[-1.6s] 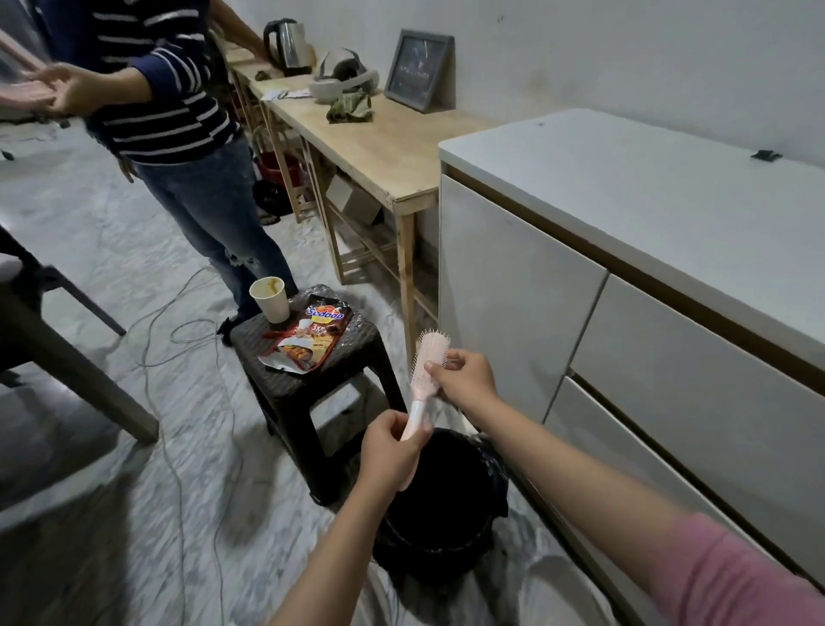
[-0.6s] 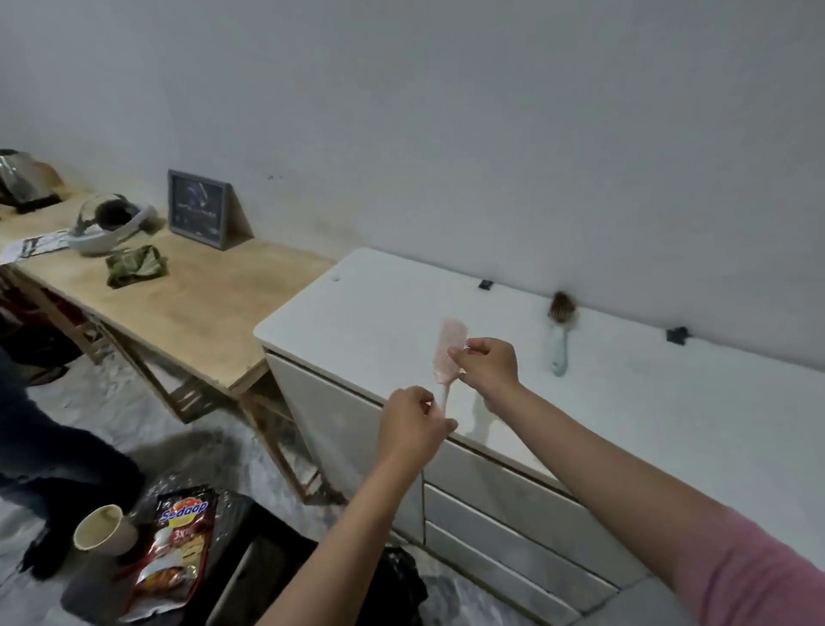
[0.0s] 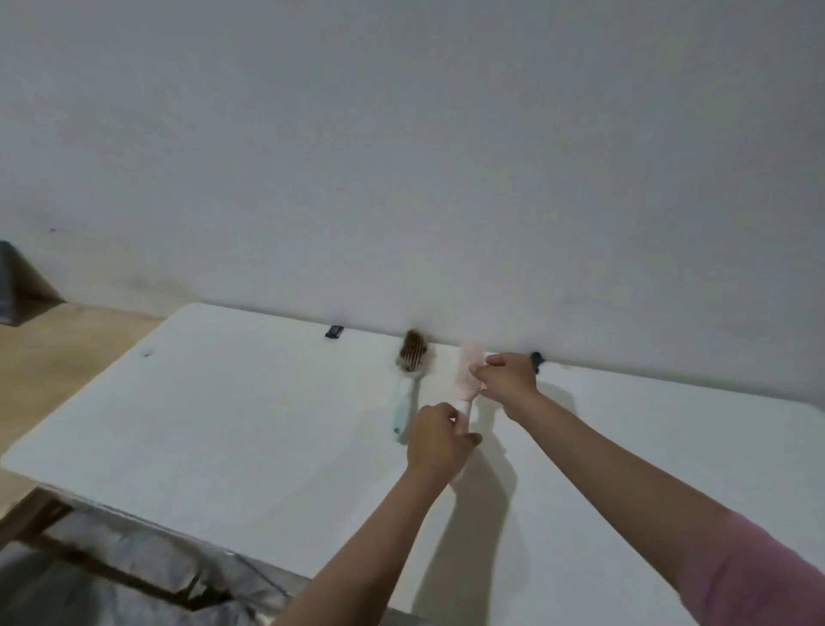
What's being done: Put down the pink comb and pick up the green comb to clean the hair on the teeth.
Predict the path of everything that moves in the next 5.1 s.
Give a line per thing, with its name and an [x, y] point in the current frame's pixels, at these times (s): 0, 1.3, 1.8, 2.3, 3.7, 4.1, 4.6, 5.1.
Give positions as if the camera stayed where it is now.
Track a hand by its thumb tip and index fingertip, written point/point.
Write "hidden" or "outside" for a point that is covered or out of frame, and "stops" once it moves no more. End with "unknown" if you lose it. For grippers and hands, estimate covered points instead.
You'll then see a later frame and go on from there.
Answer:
pale green comb: [407, 385] [414, 378] [407, 383] [302, 418] outside outside outside outside
left hand: [479, 431]/[458, 422] [416, 383]/[399, 375] [412, 417]/[399, 418] [322, 470]/[302, 464] outside outside outside outside
right hand: [469, 368]/[482, 362] [441, 351]/[444, 347] [410, 367]/[416, 367] [304, 382]/[312, 384] outside outside outside outside

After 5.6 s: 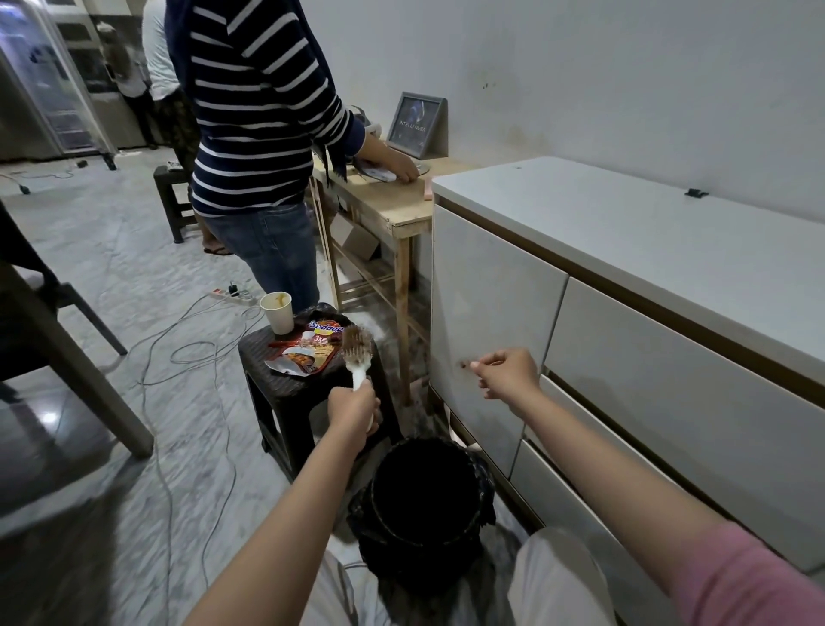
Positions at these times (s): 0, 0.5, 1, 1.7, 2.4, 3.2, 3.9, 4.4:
pale green comb: [358, 373] [387, 370] [406, 372] [401, 365] [392, 369] [396, 363] [399, 369] [383, 375]
left hand: [368, 384]/[377, 399] [392, 378]/[395, 392] [412, 379]/[416, 400] [407, 373]/[414, 391] [399, 382]/[401, 384] [399, 371]/[406, 395] [402, 378]/[405, 402] [388, 394]/[387, 392]
right hand: [472, 365]/[478, 368] [465, 377]/[460, 360] [405, 349]/[423, 350] [429, 345]/[428, 350] [491, 328]/[492, 332] [468, 386]/[454, 380] [437, 346]/[430, 368] [453, 338]/[450, 361]

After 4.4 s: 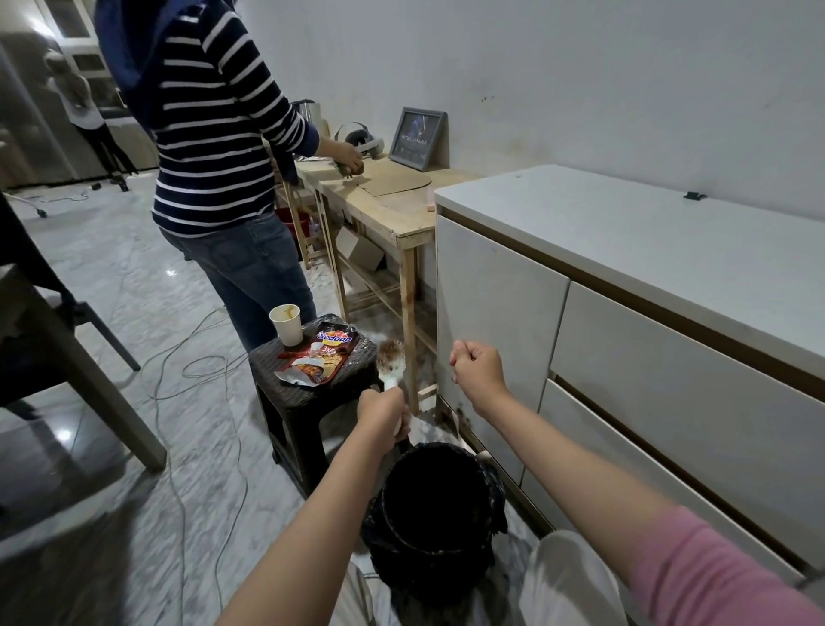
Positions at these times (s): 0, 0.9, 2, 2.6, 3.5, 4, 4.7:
pale green comb: [391, 382] [362, 372] [389, 370] [351, 385] [415, 380] [417, 375] [372, 372]
left hand: [396, 401]/[395, 399] [372, 383]/[371, 392] [396, 376]/[399, 393] [364, 401]/[367, 403] [422, 395]/[427, 407] [426, 393]/[430, 403] [385, 383]/[388, 383]
right hand: [458, 344]/[455, 366] [448, 348]/[442, 369] [432, 349]/[423, 357] [468, 347]/[464, 359] [413, 360]/[419, 344] [430, 358]/[422, 355] [458, 365]/[454, 367]

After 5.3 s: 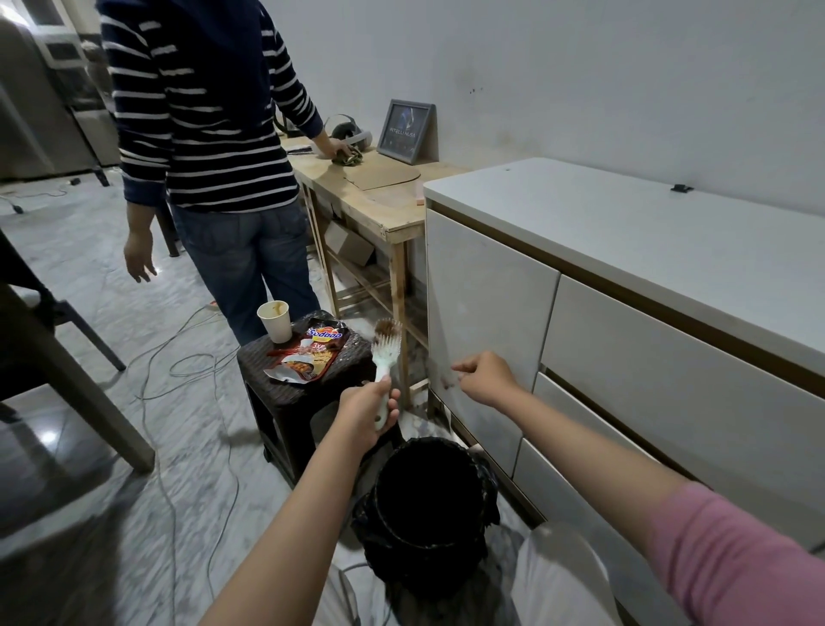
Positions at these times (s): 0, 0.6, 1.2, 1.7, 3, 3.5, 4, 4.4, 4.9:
pale green comb: [383, 369] [414, 373] [409, 367] [373, 376] [405, 366] [373, 374] [331, 385] [357, 367] [404, 362]
left hand: [390, 380]/[393, 389] [422, 389]/[424, 399] [416, 387]/[420, 397] [385, 394]/[387, 390] [411, 383]/[415, 386] [384, 389]/[387, 391] [351, 399]/[356, 397] [371, 379]/[375, 385] [411, 376]/[412, 380]
right hand: [463, 377]/[452, 371] [429, 353]/[435, 347] [441, 361]/[429, 358] [459, 358]/[452, 356] [435, 336]/[432, 359] [448, 340]/[460, 352] [469, 318]/[476, 341] [442, 351]/[442, 377] [421, 298]/[413, 331]

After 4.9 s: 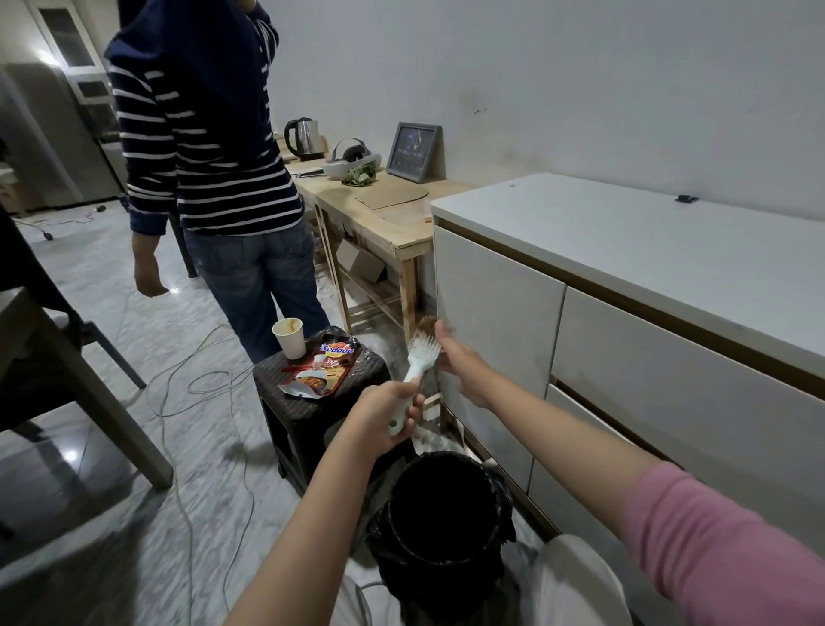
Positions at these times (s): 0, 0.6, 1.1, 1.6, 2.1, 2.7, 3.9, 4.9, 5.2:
pale green comb: [414, 374] [392, 384] [354, 400] [322, 409] [369, 369] [405, 378] [334, 398] [393, 387] [407, 386]
left hand: [420, 388]/[422, 392] [398, 401]/[402, 406] [367, 416]/[371, 411] [346, 417]/[354, 415] [379, 382]/[383, 389] [409, 396]/[412, 405] [352, 410]/[353, 411] [398, 404]/[401, 413] [409, 406]/[410, 415]
right hand: [428, 312]/[422, 344] [457, 334]/[462, 353] [479, 333]/[487, 349] [504, 330]/[502, 342] [457, 370]/[455, 392] [425, 348]/[437, 327] [494, 359]/[493, 361] [443, 364]/[448, 363] [431, 363]/[430, 350]

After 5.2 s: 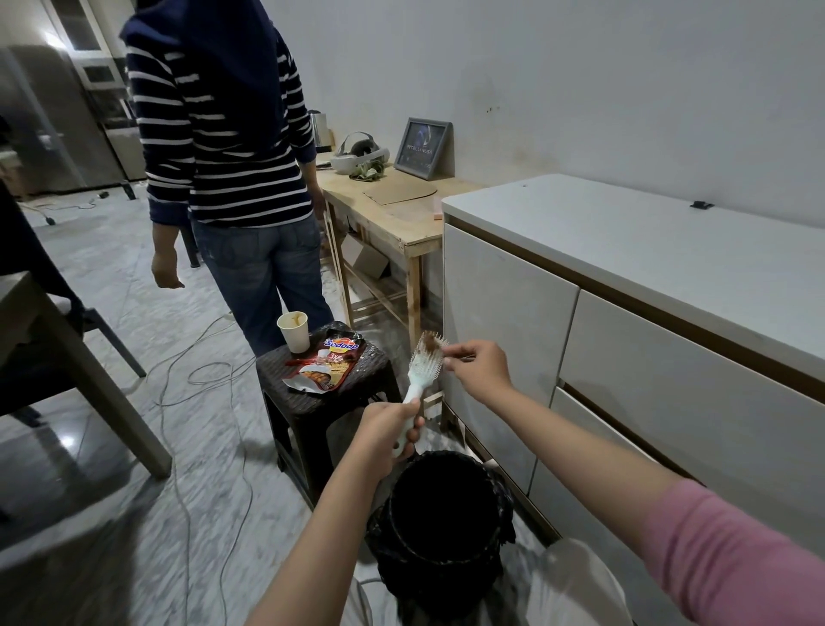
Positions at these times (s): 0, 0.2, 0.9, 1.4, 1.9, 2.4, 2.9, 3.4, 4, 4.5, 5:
pale green comb: [416, 385] [411, 384] [359, 398] [372, 382] [391, 382] [419, 388] [419, 388] [408, 391] [353, 413] [367, 392] [383, 391]
left hand: [419, 405]/[420, 414] [414, 404]/[415, 412] [376, 414]/[382, 412] [385, 396]/[390, 402] [400, 399]/[404, 406] [421, 411]/[425, 418] [421, 409]/[421, 420] [410, 413]/[413, 420] [368, 427]/[373, 425] [378, 407]/[385, 414] [392, 408]/[395, 416]
right hand: [441, 362]/[440, 349] [448, 360]/[445, 355] [489, 357]/[486, 352] [466, 388]/[469, 382] [464, 380]/[469, 379] [430, 356]/[449, 353] [443, 355]/[442, 359] [459, 357]/[454, 359] [498, 336]/[495, 336] [485, 374]/[478, 375] [474, 388]/[462, 381]

